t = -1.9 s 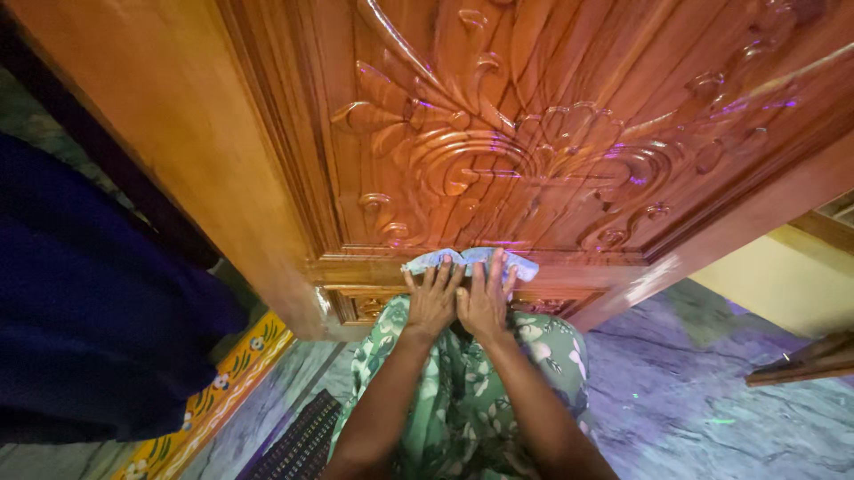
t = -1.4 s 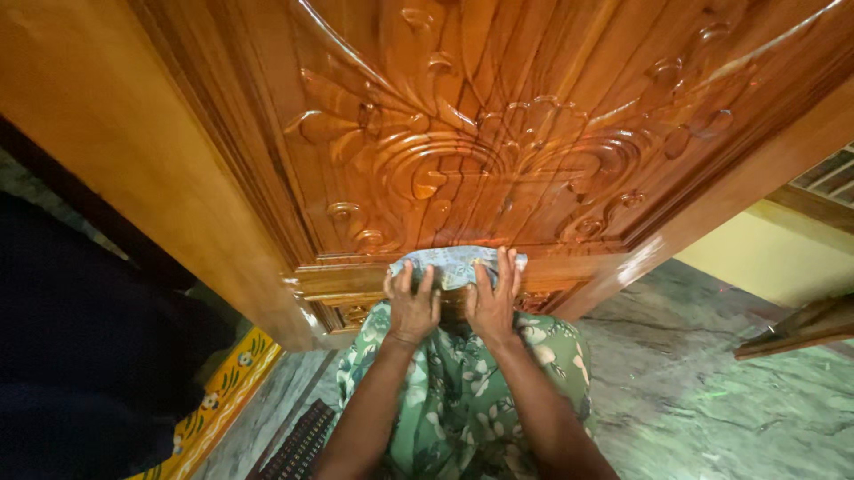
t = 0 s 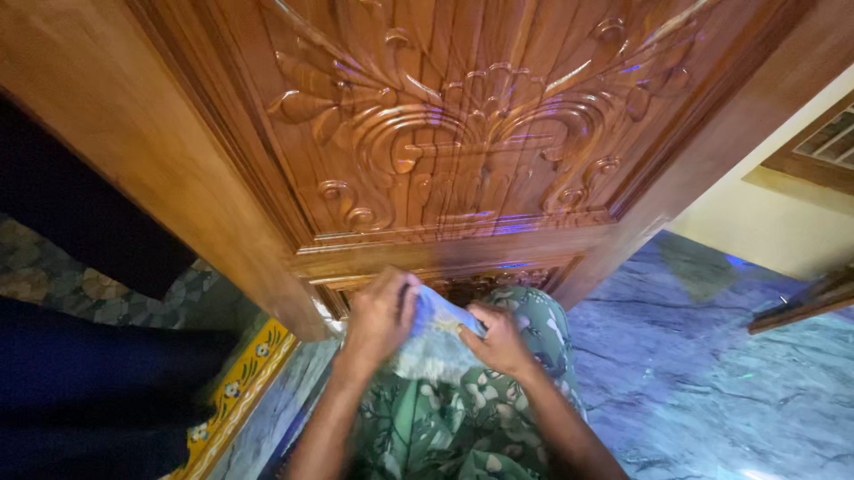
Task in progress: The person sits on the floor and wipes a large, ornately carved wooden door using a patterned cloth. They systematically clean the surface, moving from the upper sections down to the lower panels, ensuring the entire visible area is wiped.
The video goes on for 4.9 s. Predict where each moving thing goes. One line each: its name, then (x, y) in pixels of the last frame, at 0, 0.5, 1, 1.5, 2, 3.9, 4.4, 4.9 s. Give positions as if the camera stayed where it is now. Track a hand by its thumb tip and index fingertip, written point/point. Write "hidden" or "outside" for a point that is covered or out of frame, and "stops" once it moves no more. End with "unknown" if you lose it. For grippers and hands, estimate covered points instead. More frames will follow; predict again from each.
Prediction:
light blue patterned cloth: (435, 333) (464, 319) (506, 331) (407, 312) (332, 77) outside outside outside
left hand: (415, 286)/(413, 283) (383, 286)/(382, 283) (482, 353)/(494, 338) (367, 293)/(396, 267) (403, 113)/(342, 9) outside outside outside
right hand: (459, 329)/(466, 324) (548, 301)/(533, 298) (519, 324)/(499, 323) (478, 391)/(473, 390) (533, 340)/(493, 324) unknown

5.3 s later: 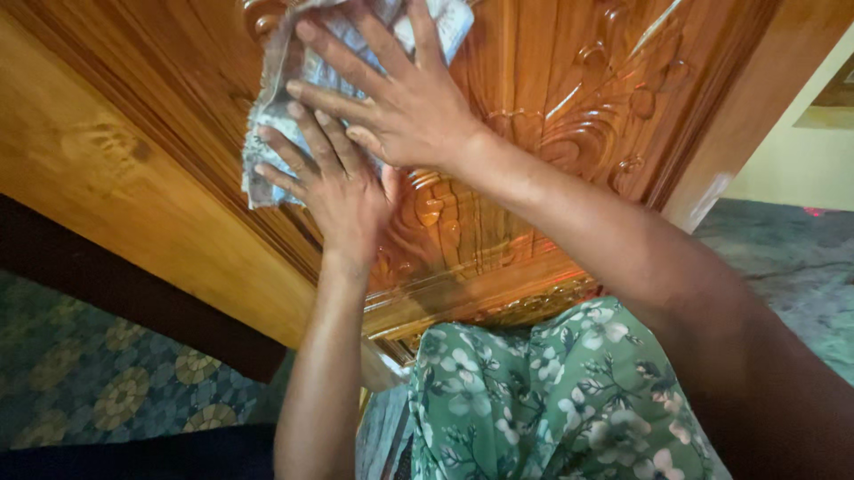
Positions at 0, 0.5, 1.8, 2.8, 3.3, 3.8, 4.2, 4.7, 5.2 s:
light blue patterned cloth: (344, 91) (366, 176) (413, 284) (401, 319) (459, 291) (543, 267) (585, 252) (618, 247) (620, 245)
left hand: (390, 151)/(316, 117) (383, 214)/(338, 200) (420, 299)/(396, 290) (405, 329)/(388, 323) (460, 315)/(450, 295) (530, 298)/(529, 270) (572, 281)/(575, 253) (610, 280)/(615, 250) (626, 280)/(627, 252)
right hand: (365, 133)/(311, 89) (361, 212)/(326, 187) (414, 308)/(400, 291) (419, 343)/(403, 325) (474, 315)/(461, 292) (553, 287)/(545, 262) (593, 273)/(587, 247) (630, 265)/(635, 239) (638, 255)/(650, 235)

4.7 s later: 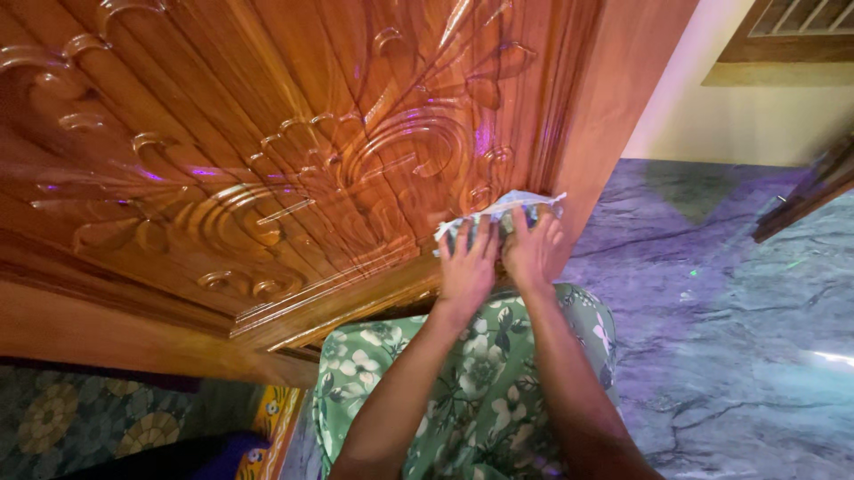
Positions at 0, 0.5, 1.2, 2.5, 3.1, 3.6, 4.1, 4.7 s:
light blue patterned cloth: (498, 217) (500, 215) (437, 247) (240, 332) (335, 288) (396, 258) (398, 259) (400, 268)
left hand: (491, 254)/(493, 221) (507, 252)/(506, 222) (422, 286)/(423, 258) (258, 346)/(232, 336) (349, 312)/(313, 295) (407, 278)/(377, 252) (390, 276)/(384, 261) (390, 290)/(387, 269)
right hand: (514, 234)/(515, 207) (519, 224)/(528, 201) (435, 269)/(438, 249) (258, 357)/(232, 341) (364, 309)/(352, 285) (413, 274)/(430, 244) (423, 264)/(436, 226) (410, 277)/(411, 252)

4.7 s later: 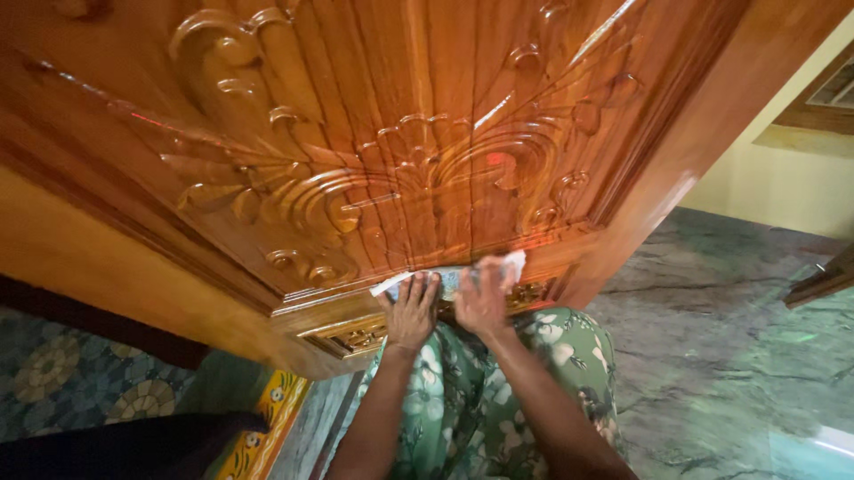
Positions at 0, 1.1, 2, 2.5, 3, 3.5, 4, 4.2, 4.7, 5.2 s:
light blue patterned cloth: (448, 279) (405, 307) (381, 207) (415, 152) (399, 158) (399, 57) (310, 67) (287, 135) (422, 58) (496, 44)
left hand: (433, 300)/(434, 278) (418, 324)/(413, 303) (439, 243)/(432, 204) (443, 198)/(461, 158) (385, 218)/(365, 185) (384, 158)/(320, 115) (375, 234)/(315, 182) (405, 258)/(356, 202) (438, 285)/(414, 237) (483, 311)/(469, 255)
right hand: (458, 289)/(464, 265) (425, 310)/(419, 302) (467, 373)/(459, 340) (443, 287)/(440, 221) (386, 174)/(413, 95) (340, 42)/outside (240, 109)/(169, 0) (254, 174)/(171, 92) (365, 62)/outside (431, 20)/outside

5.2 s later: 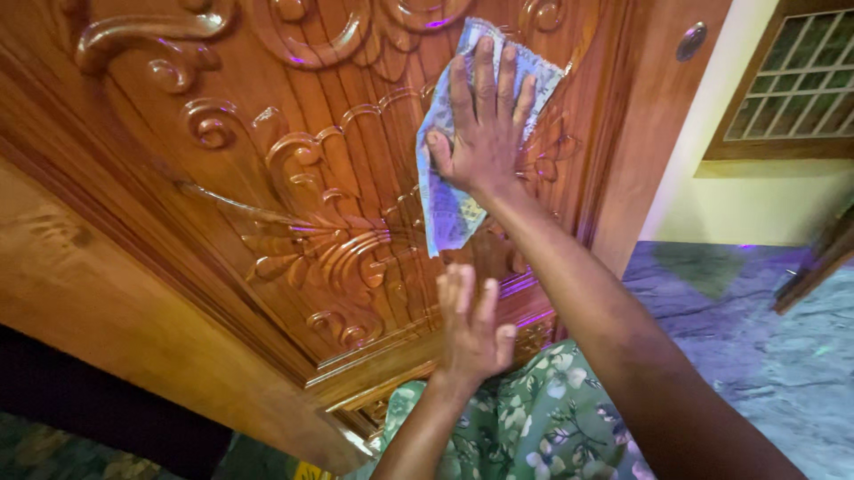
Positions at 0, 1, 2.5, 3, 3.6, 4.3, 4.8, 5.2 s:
light blue patterned cloth: (478, 133) (476, 168) (517, 268) (524, 285) (480, 328) (461, 335) (534, 295) (554, 286)
left hand: (515, 323)/(494, 281) (469, 237)/(441, 202) (509, 304)/(511, 276) (511, 328)/(508, 298) (446, 370)/(449, 343) (457, 362)/(449, 344) (514, 327)/(508, 303) (535, 318)/(537, 293)
right hand: (430, 127)/(462, 59) (464, 159)/(498, 106) (516, 275)/(551, 248) (523, 299)/(552, 264) (503, 336)/(510, 303) (476, 342)/(467, 322) (535, 305)/(546, 274) (555, 297)/(578, 260)

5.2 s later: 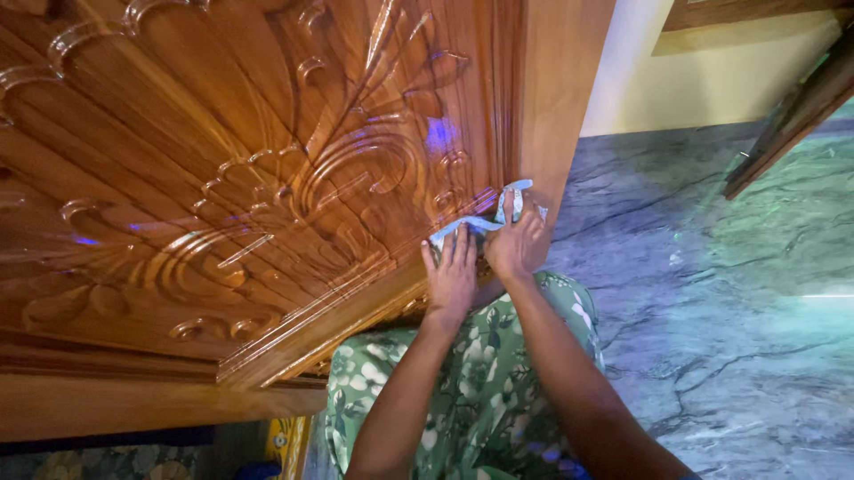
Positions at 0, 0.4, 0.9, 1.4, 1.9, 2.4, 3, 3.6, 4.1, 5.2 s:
light blue patterned cloth: (488, 223) (469, 246) (419, 288) (414, 292) (426, 275) (444, 261) (500, 235) (405, 325) (351, 395) (51, 259)
left hand: (468, 263)/(468, 233) (436, 292)/(443, 259) (416, 339)/(401, 305) (416, 336)/(403, 305) (418, 333)/(403, 297) (423, 331)/(413, 293) (432, 335)/(419, 294) (430, 348)/(439, 342) (343, 360)/(359, 342) (144, 207)/(22, 177)
right hand: (491, 234)/(513, 189) (485, 247)/(512, 206) (439, 289)/(428, 260) (444, 287)/(419, 266) (465, 265)/(454, 239) (472, 259)/(476, 223) (502, 232)/(523, 195) (431, 345)/(405, 323) (413, 454)/(379, 431) (330, 386)/(302, 353)

